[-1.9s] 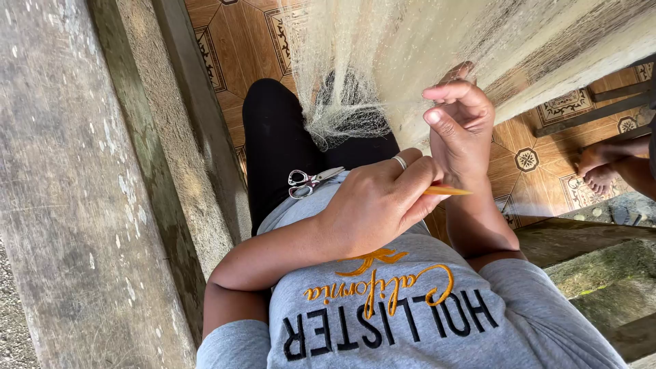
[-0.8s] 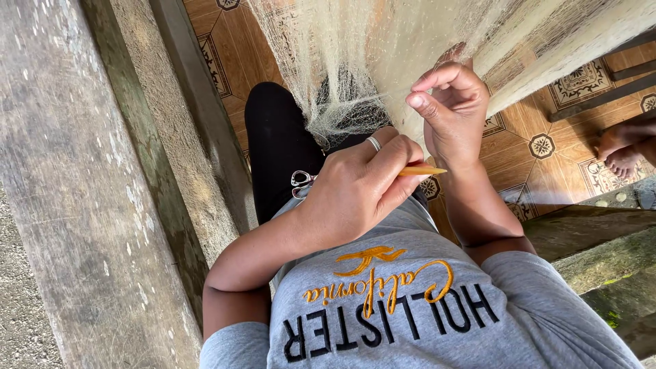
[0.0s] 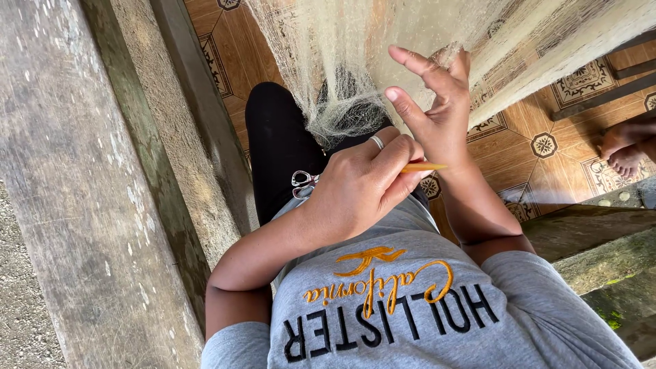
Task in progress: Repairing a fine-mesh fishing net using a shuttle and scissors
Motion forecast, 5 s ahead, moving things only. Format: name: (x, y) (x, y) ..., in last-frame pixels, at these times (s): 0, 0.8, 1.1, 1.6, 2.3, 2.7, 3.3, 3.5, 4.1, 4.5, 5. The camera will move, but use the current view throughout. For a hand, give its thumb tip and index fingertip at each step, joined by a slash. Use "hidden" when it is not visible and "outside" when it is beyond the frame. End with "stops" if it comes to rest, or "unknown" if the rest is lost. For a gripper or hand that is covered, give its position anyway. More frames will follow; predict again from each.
orange netting shuttle: (406, 168) (383, 164) (372, 161) (308, 113) (301, 109) (307, 110) (323, 114) (311, 117) (315, 117) (328, 115) (350, 109)
pale fine-mesh fishing net: (415, 49) (415, 47) (412, 48) (406, 58) (404, 55) (407, 54) (411, 54) (411, 53) (403, 49) (399, 46) (400, 41)
left hand: (418, 170)/(412, 162) (403, 166)/(394, 161) (391, 163)/(382, 155) (328, 107)/(316, 111) (320, 103)/(310, 108) (326, 106)/(314, 111) (330, 125)/(328, 110) (334, 119)/(348, 101) (341, 111)/(346, 105) (363, 118)/(365, 113) (377, 123)/(404, 90)
right hand: (387, 88)/(395, 51) (404, 97)/(407, 85) (401, 100)/(406, 91) (391, 96)/(392, 85) (388, 104)/(388, 93) (384, 113)/(388, 98) (385, 101)/(392, 90) (385, 100)/(392, 91) (378, 102)/(387, 99) (371, 111)/(383, 109) (379, 105)/(391, 115)

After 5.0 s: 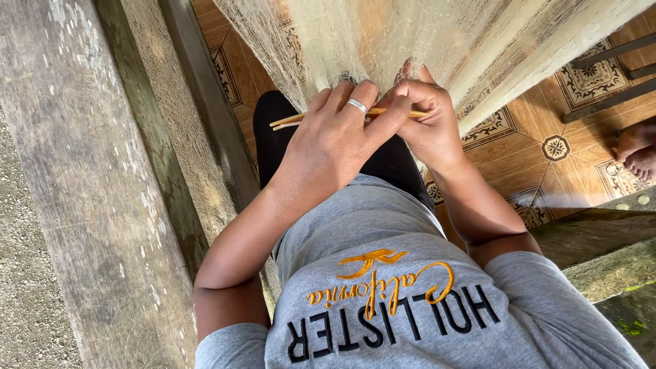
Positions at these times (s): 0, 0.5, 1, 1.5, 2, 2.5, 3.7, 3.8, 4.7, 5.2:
orange netting shuttle: (351, 113) (417, 153) (430, 231) (393, 190) (398, 196) (397, 193) (338, 130) (327, 131) (337, 144) (335, 160)
pale fine-mesh fishing net: (400, 47) (407, 45) (412, 42) (413, 48) (411, 44) (416, 35) (420, 41) (418, 43) (412, 55) (413, 55)
left hand: (378, 126)/(402, 94) (433, 186)/(454, 189) (426, 244)/(434, 257) (388, 170)/(400, 160) (392, 162)/(408, 159) (388, 160)/(402, 155) (321, 127)/(331, 121) (311, 129)/(321, 117) (364, 154)/(348, 123) (357, 160)/(344, 165)
right hand: (380, 109)/(393, 119) (371, 115)/(385, 116) (385, 115)/(391, 109) (391, 118)/(395, 114) (387, 126)/(394, 122) (395, 119)/(399, 115) (389, 116)/(394, 110) (390, 115)/(396, 108) (373, 121)/(378, 112) (373, 122)/(378, 114)

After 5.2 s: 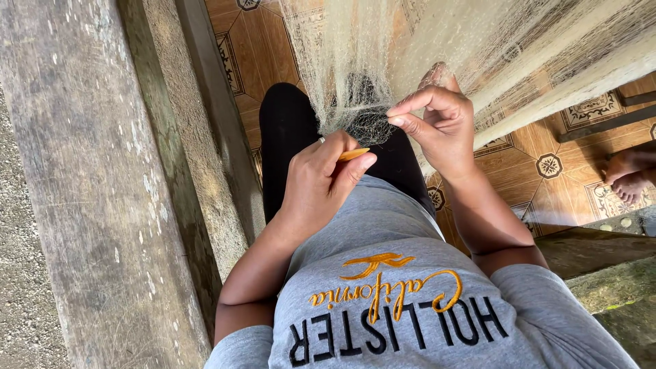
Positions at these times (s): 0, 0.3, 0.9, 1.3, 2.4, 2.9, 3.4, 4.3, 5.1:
orange netting shuttle: (348, 156) (362, 178) (352, 169) (354, 155) (365, 181) (364, 184) (350, 165) (345, 159) (345, 155)
pale fine-mesh fishing net: (436, 55) (439, 50) (437, 44) (441, 45) (445, 40) (449, 37) (443, 38) (434, 47) (437, 36)
left hand: (372, 157)/(357, 162) (386, 174)/(369, 182) (368, 164)/(355, 178) (367, 153)/(356, 165) (387, 170)/(371, 187) (391, 177)/(381, 185) (349, 138)/(363, 157) (344, 132)/(359, 148) (344, 129)/(361, 146)
right hand: (388, 120)/(393, 113) (386, 123)/(392, 113) (383, 126)/(389, 116) (380, 125)/(386, 117) (380, 125)/(387, 115) (381, 125)/(390, 116) (380, 129)/(385, 123) (376, 137)/(382, 127) (384, 133)/(390, 129)

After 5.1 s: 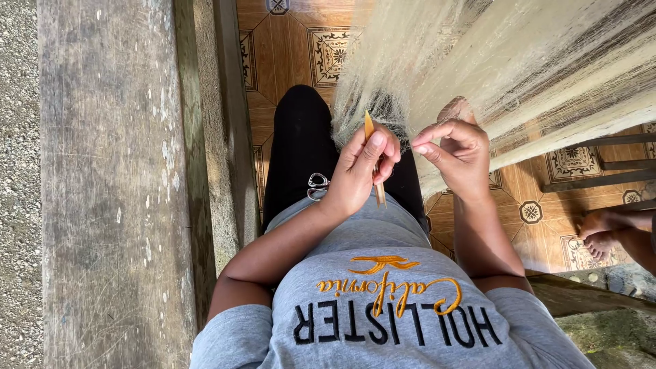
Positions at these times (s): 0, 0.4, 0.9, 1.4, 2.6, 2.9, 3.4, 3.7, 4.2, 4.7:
orange netting shuttle: (374, 159) (384, 166) (406, 129) (435, 101) (456, 187) (454, 190) (442, 190) (421, 175) (410, 165) (408, 163)
pale fine-mesh fishing net: (477, 68) (486, 71) (480, 79) (483, 84) (471, 86) (474, 83) (486, 64) (482, 72) (480, 77) (484, 72)
left hand: (379, 134)/(390, 153) (394, 143)/(402, 163) (428, 110)/(436, 133) (464, 85)/(454, 114) (462, 183)/(463, 179) (460, 185)/(461, 182) (448, 187)/(448, 185) (430, 177)/(432, 174) (420, 168)/(420, 171) (416, 163)/(413, 168)
right hand: (411, 146)/(416, 143) (425, 138)/(427, 135) (434, 129)/(440, 125) (440, 123)/(445, 122) (463, 136)/(446, 130) (473, 127)/(454, 123) (457, 141)/(446, 134) (447, 147)/(445, 137) (437, 144)/(439, 137) (431, 127)/(433, 127)

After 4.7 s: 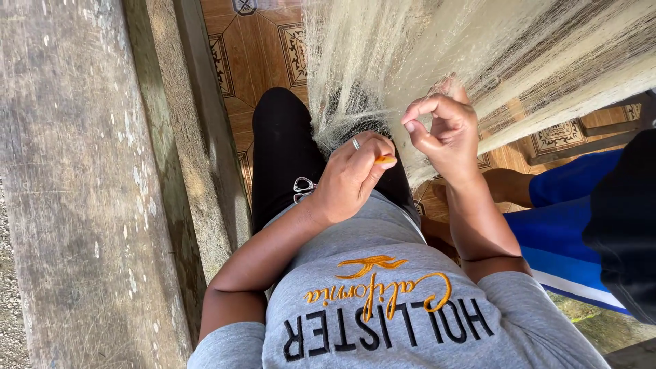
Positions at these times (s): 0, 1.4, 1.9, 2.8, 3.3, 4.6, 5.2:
orange netting shuttle: (382, 160) (339, 171) (359, 190) (348, 157) (376, 141) (392, 139) (411, 153)
pale fine-mesh fishing net: (449, 57) (444, 70) (441, 67) (443, 65) (439, 60) (449, 50) (446, 61)
left hand: (390, 159)/(388, 164) (363, 175)/(363, 157) (374, 192)/(376, 194) (345, 165)/(348, 142) (376, 142)/(389, 132) (410, 138)/(437, 134) (402, 168)/(427, 167)
right hand: (404, 119)/(406, 118) (415, 120)/(414, 115) (413, 142)/(414, 132) (413, 136)/(421, 130) (404, 140)/(415, 134) (395, 152)/(408, 139) (406, 144)/(412, 144)

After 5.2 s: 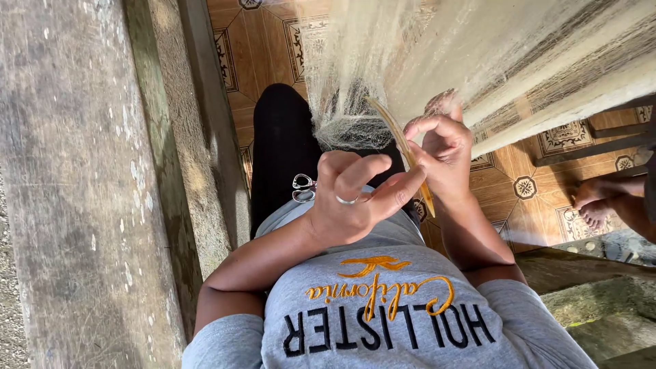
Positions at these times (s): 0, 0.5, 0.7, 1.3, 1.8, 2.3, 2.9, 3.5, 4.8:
orange netting shuttle: (408, 154) (434, 241) (418, 237) (398, 218) (400, 221) (397, 215) (384, 157) (388, 160) (308, 248)
pale fine-mesh fishing net: (449, 59) (451, 59) (453, 62) (456, 59) (461, 58) (462, 56) (458, 57) (458, 55) (447, 59)
left hand: (399, 169)/(423, 168) (427, 255)/(432, 267) (416, 231)/(434, 228) (403, 206)/(410, 195) (407, 211)/(418, 193) (405, 206)/(413, 183) (377, 165)/(391, 147) (381, 164)/(397, 149) (304, 265)/(326, 268)
right hand: (407, 144)/(413, 143) (410, 134)/(419, 132) (417, 132)/(424, 129) (419, 135)/(427, 131) (423, 134)/(428, 129) (420, 133)/(427, 128) (418, 143)/(420, 138) (417, 148)/(418, 141) (401, 135)/(404, 130)

